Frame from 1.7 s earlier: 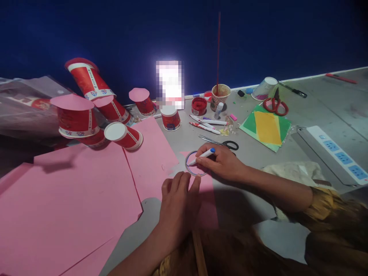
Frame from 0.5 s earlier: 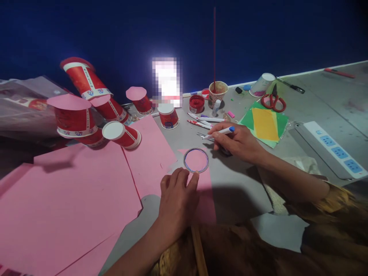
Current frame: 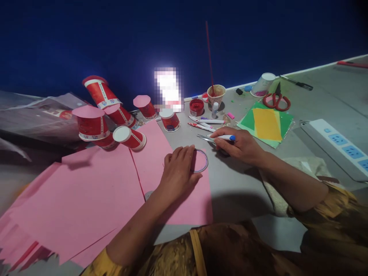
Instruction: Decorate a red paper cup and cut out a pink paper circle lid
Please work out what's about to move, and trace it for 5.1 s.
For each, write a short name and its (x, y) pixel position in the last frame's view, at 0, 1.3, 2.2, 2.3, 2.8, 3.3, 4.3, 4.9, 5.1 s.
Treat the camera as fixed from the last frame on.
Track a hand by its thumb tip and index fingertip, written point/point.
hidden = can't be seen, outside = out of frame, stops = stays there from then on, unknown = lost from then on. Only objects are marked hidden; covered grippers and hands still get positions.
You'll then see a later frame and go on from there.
white marker with blue end: (223, 138) (190, 140) (194, 134) stops
gray ring template: (197, 161) (119, 173) stops
pink paper sheet with cutouts: (193, 195) (193, 195) (193, 195) (162, 184) (156, 185) (157, 178) (165, 164) (158, 172) (151, 174)
black-handled scissors: (207, 139) (207, 139) (207, 139) (207, 139) (207, 139) (207, 139) (207, 139) (207, 139) (219, 147)
left hand: (197, 173)/(195, 148) (156, 177)/(151, 170) (159, 174)/(154, 163) (159, 174)/(154, 162) (155, 172)/(153, 164) (138, 164)/(142, 164) (162, 155)/(156, 167) (158, 153)/(150, 163) (159, 155)/(152, 166)
right hand: (214, 140)/(210, 139) (208, 150)/(207, 149) (177, 162)/(177, 156) (177, 160)/(177, 155) (176, 160)/(180, 161) (183, 150)/(191, 149) (208, 118)/(211, 123) (230, 144)/(229, 144) (231, 151)/(230, 149)

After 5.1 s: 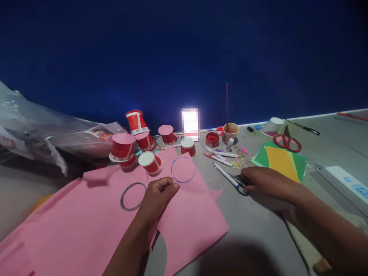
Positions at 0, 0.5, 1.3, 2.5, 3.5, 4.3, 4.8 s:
pink paper sheet with cutouts: (191, 209) (194, 217) (201, 217) (210, 195) (202, 178) (205, 177) (211, 186)
black-handled scissors: (236, 182) (241, 183) (223, 183) (247, 162) (226, 226) (224, 224) (221, 221)
left hand: (182, 184)/(173, 194) (186, 188)/(177, 197) (190, 188)/(183, 201) unknown
right hand: (249, 188)/(248, 186) (257, 186)/(254, 187) (233, 194)/(222, 199) (233, 187)/(229, 174) (238, 242)/(246, 267) (232, 238)/(235, 268) (221, 240)/(238, 261)

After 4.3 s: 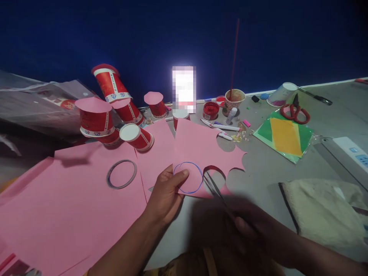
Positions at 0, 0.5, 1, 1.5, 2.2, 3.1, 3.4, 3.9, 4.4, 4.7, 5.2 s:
pink paper sheet with cutouts: (201, 152) (208, 162) (212, 162) (211, 162) (211, 158) (210, 163) (211, 163) (210, 167) (211, 170) (209, 169) (206, 166)
black-handled scissors: (223, 202) (218, 198) (217, 194) (216, 194) (217, 196) (215, 198) (214, 199) (214, 199) (219, 204) (218, 205) (222, 197)
left hand: (195, 171)/(189, 168) (201, 175)/(196, 169) (203, 176)/(197, 171) (202, 177)/(197, 171) (201, 177)/(197, 172) (198, 175)/(194, 174) (197, 175)/(193, 176) (195, 177)/(192, 177) (195, 178)/(192, 175) (194, 177)/(189, 179) (192, 176)/(190, 174)
right hand: (232, 216)/(231, 239) (218, 217)/(234, 232) (217, 213)/(230, 227) (214, 215)/(230, 226) (214, 221)/(228, 230) (216, 229)/(223, 232) (219, 230)/(227, 233) (221, 231)/(231, 232) (225, 224)/(240, 243) (226, 230)/(228, 249) (224, 220)/(243, 226)

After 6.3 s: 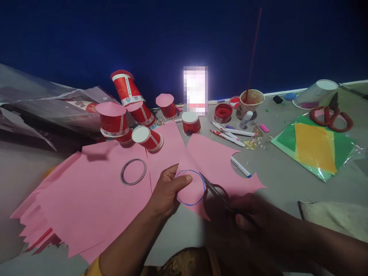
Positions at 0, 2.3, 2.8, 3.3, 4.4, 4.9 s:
pink paper sheet with cutouts: (211, 164) (211, 165) (211, 165) (210, 165) (209, 171) (206, 171)
left hand: (196, 177)/(194, 172) (199, 180)/(194, 181) (199, 180)/(194, 181) (198, 182)/(195, 180) (195, 186)/(191, 187) (188, 172)/(174, 184)
right hand: (228, 221)/(220, 230) (222, 224)/(219, 235) (225, 228)/(221, 235) unknown

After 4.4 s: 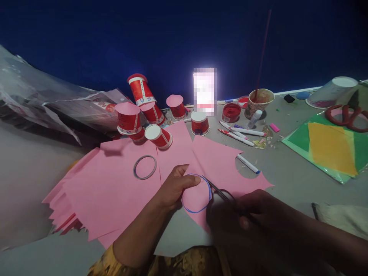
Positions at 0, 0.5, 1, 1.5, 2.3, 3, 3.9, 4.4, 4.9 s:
pink paper sheet with cutouts: (217, 166) (214, 166) (213, 165) (214, 165) (213, 167) (213, 174) (215, 176) stops
left hand: (203, 180)/(200, 182) (197, 166)/(183, 178) (197, 166)/(180, 178) (197, 168)/(181, 180) (199, 170)/(178, 179) (203, 173)/(182, 182) (202, 173)/(183, 180) (202, 177)/(181, 180) (203, 178)/(182, 182)
right hand: (234, 222)/(243, 233) (230, 221)/(252, 221) (235, 215)/(249, 220) (236, 213)/(247, 219) (235, 215)/(250, 218) (233, 217)/(254, 214) stops

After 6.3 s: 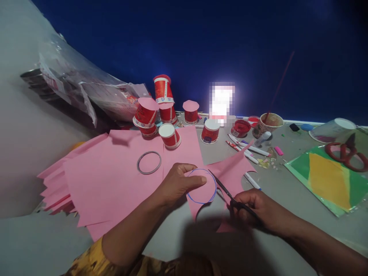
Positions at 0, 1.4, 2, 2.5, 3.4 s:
left hand: (211, 181)/(204, 183) (208, 183)/(196, 187) (208, 187)/(191, 188) (208, 193)/(191, 194) (204, 191)/(198, 192)
right hand: (239, 213)/(241, 221) (235, 218)/(244, 223) (232, 220)/(243, 224) (233, 221)/(243, 227) (238, 219)/(247, 230)

